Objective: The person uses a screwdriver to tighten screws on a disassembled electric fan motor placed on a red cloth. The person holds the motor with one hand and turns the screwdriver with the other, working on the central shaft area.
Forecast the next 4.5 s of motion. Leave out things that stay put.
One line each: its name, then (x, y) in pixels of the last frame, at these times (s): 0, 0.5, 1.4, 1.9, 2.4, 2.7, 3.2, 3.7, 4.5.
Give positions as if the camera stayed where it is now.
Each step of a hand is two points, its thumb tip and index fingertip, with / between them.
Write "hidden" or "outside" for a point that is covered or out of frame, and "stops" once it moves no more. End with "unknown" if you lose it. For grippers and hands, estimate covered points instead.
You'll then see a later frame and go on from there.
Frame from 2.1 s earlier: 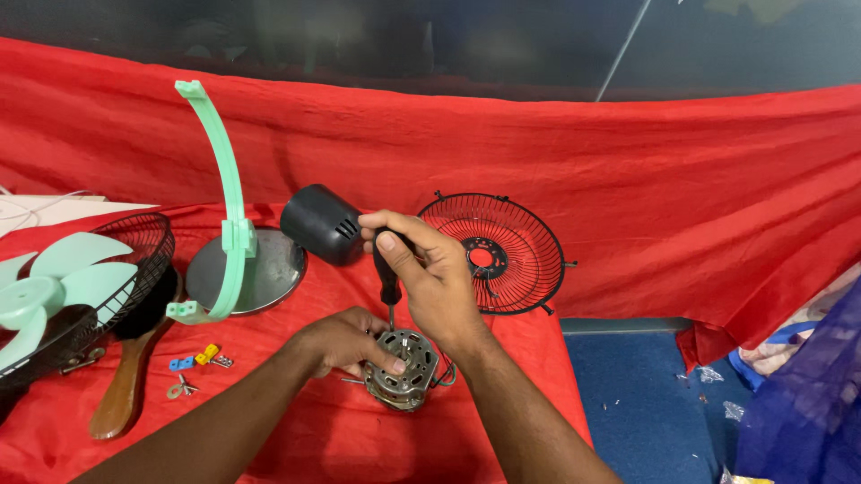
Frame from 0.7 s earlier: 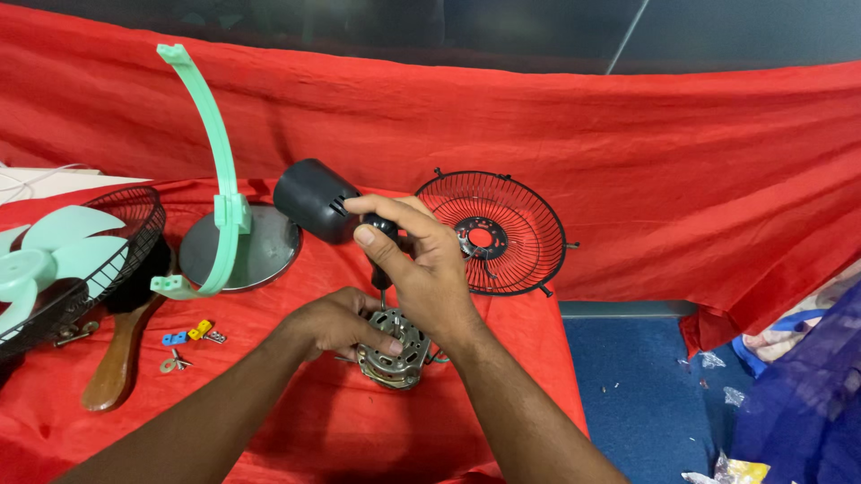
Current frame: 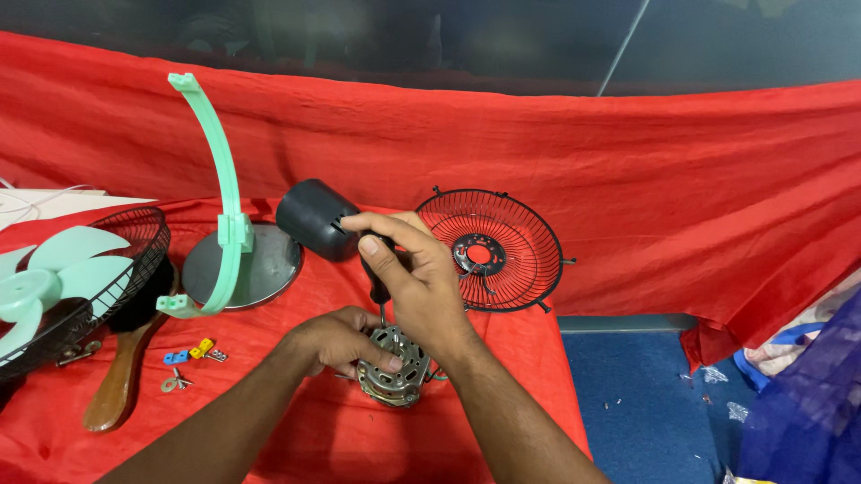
black-handled screwdriver: (378, 281) (374, 283) (392, 275) (393, 281) (386, 274) (397, 272) (386, 271) (396, 270) (395, 270)
right hand: (368, 245)/(350, 230) (338, 263)/(340, 235) (373, 236)/(372, 219) (394, 223)/(368, 223) (391, 222)/(362, 213) (385, 222)/(383, 214) (394, 215)/(362, 216) (380, 224)/(377, 211) (384, 221)/(379, 203)

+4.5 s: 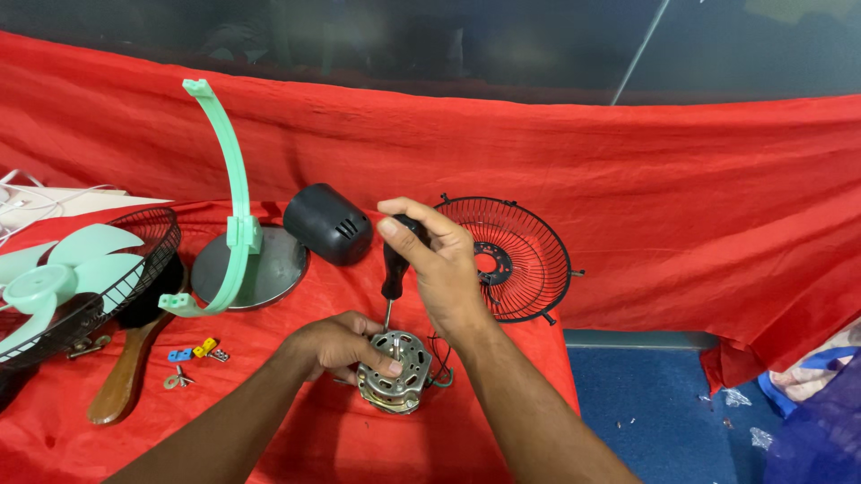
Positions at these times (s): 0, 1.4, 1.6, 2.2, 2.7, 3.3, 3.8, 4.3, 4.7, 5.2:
right hand: (384, 224)/(380, 206) (373, 234)/(374, 219) (394, 223)/(370, 215) (384, 225)/(374, 214) (375, 228)/(377, 225) (375, 230)/(382, 214) (389, 226)/(374, 204) (370, 232)/(364, 224) (367, 236)/(363, 236) (395, 219)/(367, 220)

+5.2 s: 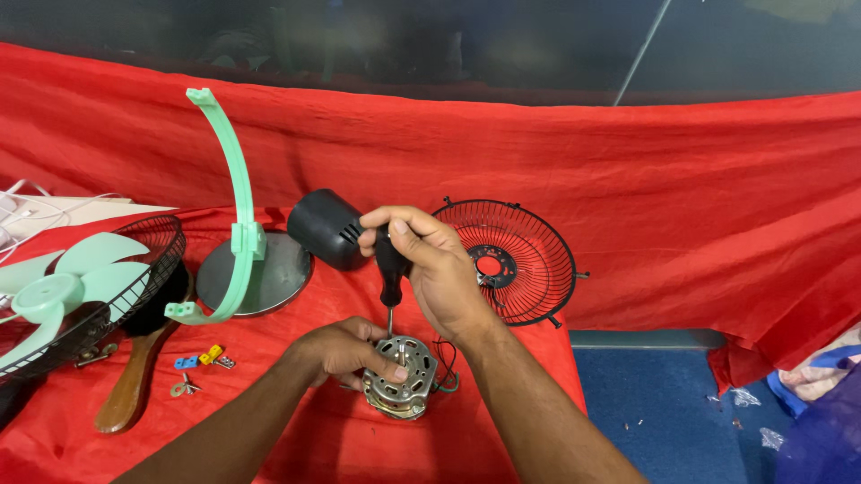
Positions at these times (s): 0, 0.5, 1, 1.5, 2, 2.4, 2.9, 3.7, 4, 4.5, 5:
right hand: (397, 222)/(369, 223) (370, 242)/(363, 242) (383, 224)/(366, 232) (381, 222)/(359, 227) (368, 227)/(365, 219) (387, 217)/(364, 219) (383, 215)/(357, 220) (381, 219)/(359, 215) (397, 213)/(366, 221) (390, 214)/(360, 221) (379, 221)/(371, 215)

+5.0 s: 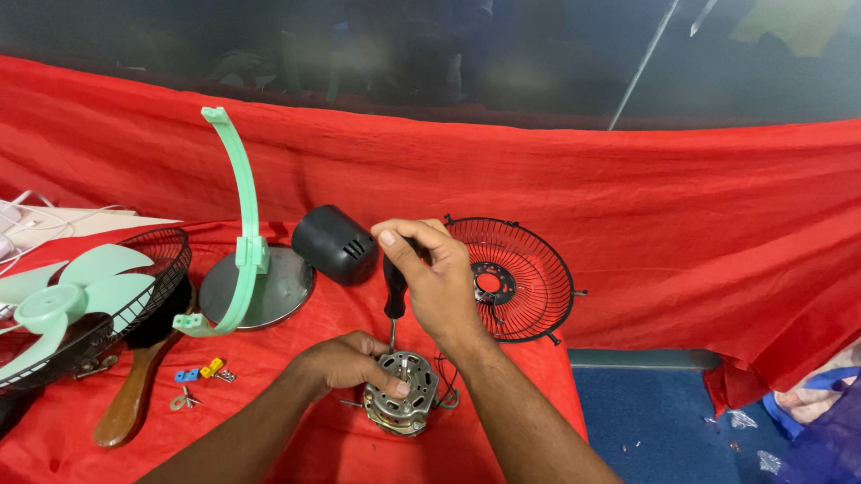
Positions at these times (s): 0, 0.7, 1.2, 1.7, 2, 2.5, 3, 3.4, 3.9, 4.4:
right hand: (387, 238)/(378, 232) (380, 247)/(375, 238) (387, 239)/(369, 245) (390, 235)/(364, 239) (373, 249)/(366, 245) (391, 240)/(369, 236) (375, 252)/(369, 239) (392, 240)/(374, 236) (387, 245)/(377, 227) (371, 250)/(370, 241)

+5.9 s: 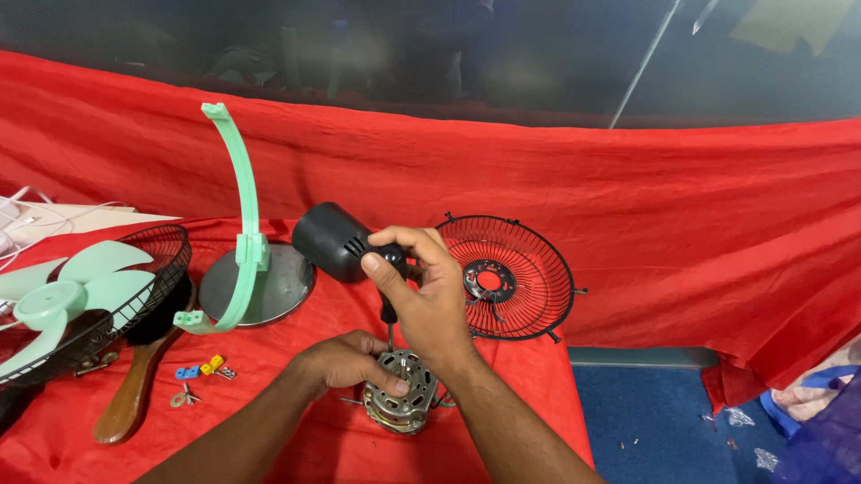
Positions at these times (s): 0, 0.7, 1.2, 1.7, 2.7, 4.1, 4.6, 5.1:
right hand: (368, 260)/(371, 241) (378, 254)/(376, 241) (379, 253)/(381, 238) (409, 242)/(384, 235) (380, 253)/(380, 239) (389, 246)/(385, 244) (407, 228)/(382, 229) (379, 250)/(373, 232)

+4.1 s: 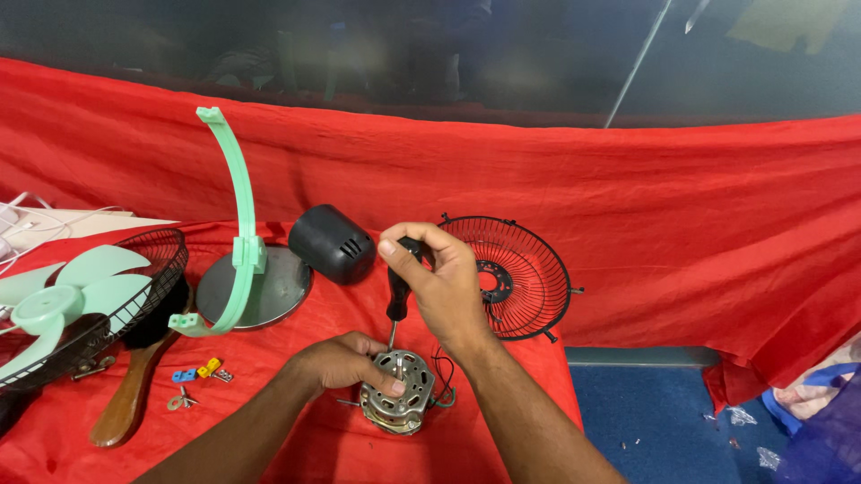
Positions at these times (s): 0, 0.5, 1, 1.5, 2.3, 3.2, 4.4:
black-handled screwdriver: (398, 294) (398, 291) (390, 291) (391, 294) (389, 296) (387, 291) (379, 291)
left hand: (400, 392)/(408, 378) (400, 393)/(409, 379) (402, 393)/(409, 378) (400, 392)/(407, 379) (401, 392)/(408, 380) (396, 394)/(399, 356) (396, 390)/(400, 359)
right hand: (385, 246)/(382, 244) (403, 228)/(379, 229) (375, 250)/(369, 233) (372, 246)/(374, 241) (369, 252)/(368, 243) (380, 243)/(369, 222) (383, 244)/(368, 231)

